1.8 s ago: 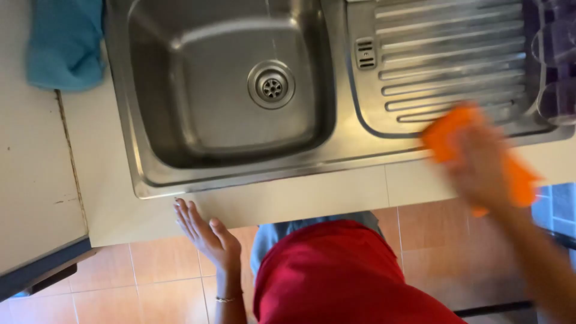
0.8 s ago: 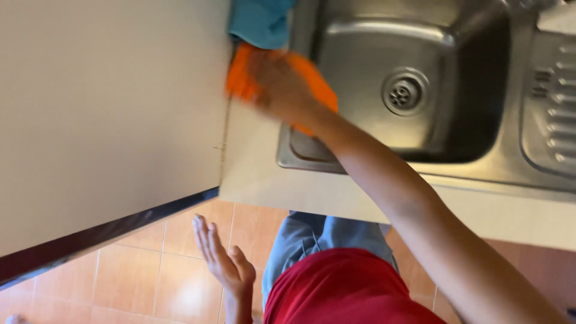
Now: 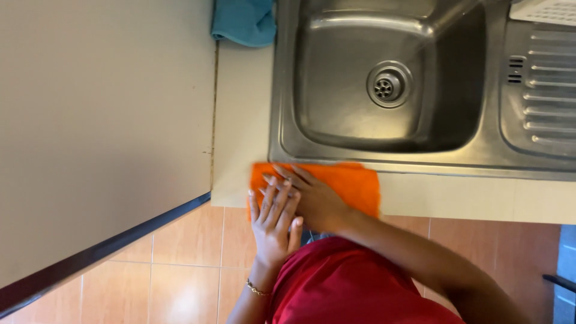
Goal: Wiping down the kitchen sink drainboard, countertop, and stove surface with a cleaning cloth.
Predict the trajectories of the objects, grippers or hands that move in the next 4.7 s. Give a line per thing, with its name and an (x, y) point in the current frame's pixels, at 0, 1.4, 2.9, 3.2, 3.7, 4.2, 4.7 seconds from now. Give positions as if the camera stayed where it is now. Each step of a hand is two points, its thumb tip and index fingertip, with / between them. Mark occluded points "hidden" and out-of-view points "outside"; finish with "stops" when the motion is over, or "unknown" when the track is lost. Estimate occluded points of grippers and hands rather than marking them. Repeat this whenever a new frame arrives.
orange cleaning cloth: (315, 189) (337, 184) (545, 186) (468, 182) outside outside outside
left hand: (302, 220)/(300, 194) (354, 225)/(343, 196) (540, 216)/(541, 185) (463, 216)/(462, 181) outside outside outside
right hand: (278, 214)/(266, 194) (355, 190)/(346, 164) (554, 185)/(568, 169) (467, 184)/(469, 158) outside outside outside

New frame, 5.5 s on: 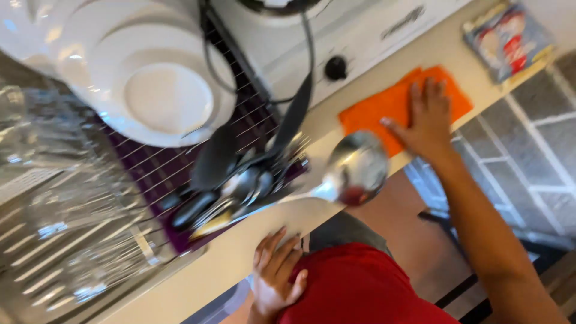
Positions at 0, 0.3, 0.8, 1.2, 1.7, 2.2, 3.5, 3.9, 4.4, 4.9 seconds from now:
orange cleaning cloth: (405, 108) (410, 65) (382, 82) (354, 125) (382, 89) (421, 89) (369, 146) (392, 124) (256, 241) (307, 204)
left hand: (306, 269)/(301, 255) (344, 250)/(336, 240) (340, 235)/(332, 229) (367, 212)/(358, 200) (386, 211)/(376, 206) (376, 211)/(368, 208) (371, 209)/(352, 186) (404, 178)/(378, 136) (260, 294)/(234, 265) (303, 245)/(280, 213)
right hand: (387, 124)/(416, 83) (384, 60)/(408, 22) (358, 77)/(381, 47) (342, 157)/(340, 120) (363, 91)/(385, 67) (405, 101)/(420, 64) (346, 186)/(346, 147) (395, 141)/(404, 105) (275, 270)/(266, 227) (323, 219)/(330, 184)

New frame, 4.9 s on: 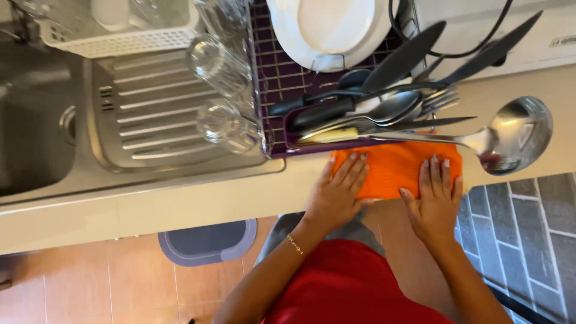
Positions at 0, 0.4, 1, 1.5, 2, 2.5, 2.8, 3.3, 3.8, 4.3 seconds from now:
orange cleaning cloth: (396, 169) (284, 188) (340, 177) (248, 195) (139, 183) (161, 104) (139, 79) (146, 87) (163, 76) (145, 73)
left hand: (378, 203)/(369, 165) (262, 223)/(256, 195) (317, 215)/(313, 182) (281, 219)/(253, 193) (151, 208)/(149, 184) (169, 122)/(160, 96) (146, 92)/(127, 62) (149, 100)/(141, 68) (146, 82)/(136, 59) (128, 81)/(119, 58)
right hand: (402, 191)/(424, 163) (291, 214)/(305, 178) (340, 206)/(362, 172) (284, 237)/(281, 202) (156, 230)/(151, 189) (163, 121)/(176, 99) (144, 89)/(151, 67) (147, 88)/(146, 65) (172, 76)/(177, 59) (150, 76)/(155, 55)

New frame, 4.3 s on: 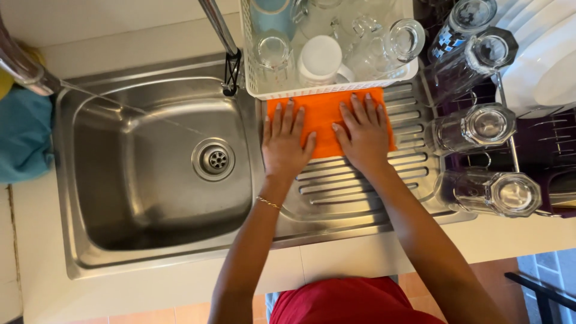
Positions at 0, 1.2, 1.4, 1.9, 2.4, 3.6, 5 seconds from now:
orange cleaning cloth: (329, 123) (314, 124) (316, 125) (339, 212) (321, 133) (316, 124) (319, 217)
left hand: (315, 132)/(302, 108) (300, 133)/(285, 111) (300, 134)/(273, 111) (324, 234)/(297, 208) (304, 139)/(279, 115) (312, 126)/(296, 104) (320, 235)/(322, 236)
right hand: (334, 125)/(341, 104) (318, 126)/(324, 106) (311, 129)/(323, 105) (344, 230)/(349, 197) (315, 140)/(327, 113) (317, 128)/(323, 102) (311, 210)/(330, 194)

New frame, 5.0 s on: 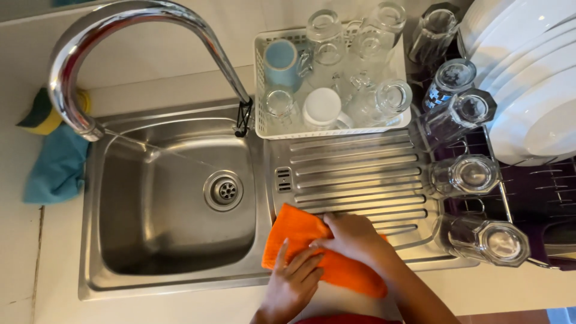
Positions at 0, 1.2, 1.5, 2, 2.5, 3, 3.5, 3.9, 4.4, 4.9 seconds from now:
orange cleaning cloth: (320, 252) (323, 168) (325, 199) (289, 165) (298, 212) (374, 164) (318, 208) (316, 204) (426, 287) (354, 285)
left hand: (318, 271)/(320, 272) (309, 207)/(309, 193) (299, 262)/(299, 255) (279, 257)/(279, 250) (263, 249)/(268, 245) (263, 257)/(267, 256) (265, 269)/(269, 270) (237, 297)/(245, 294) (192, 309)/(202, 303) outside
right hand: (313, 245)/(332, 230) (352, 195)/(356, 186) (364, 230)/(370, 214) (273, 180)/(272, 156) (273, 245)/(272, 206) (352, 168)/(360, 145) (300, 220)/(300, 196) (302, 215)/(303, 190) (397, 295)/(414, 265) (339, 314)/(334, 282)

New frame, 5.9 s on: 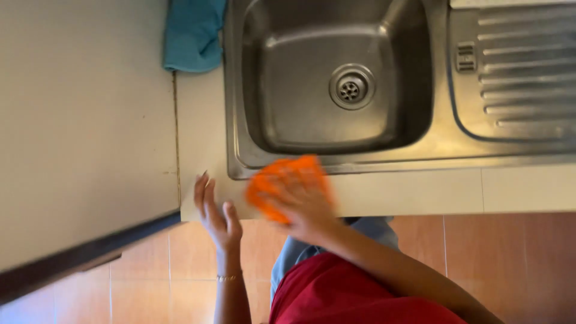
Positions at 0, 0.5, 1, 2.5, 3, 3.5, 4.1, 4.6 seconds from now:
orange cleaning cloth: (290, 189) (296, 188) (215, 82) (441, 196) (411, 160) (413, 123) (253, 120) outside
left hand: (228, 202)/(214, 180) (212, 210)/(195, 184) (202, 212)/(188, 191) (193, 72)/(196, 40) (224, 53)/(203, 30) (237, 91)/(214, 65) (230, 172)/(204, 153) (228, 168)/(203, 150)
right hand: (273, 222)/(259, 195) (279, 215)/(263, 186) (191, 98)/(187, 68) (417, 213)/(426, 183) (386, 172)/(390, 146) (380, 134)/(389, 122) (242, 87)/(239, 104) outside

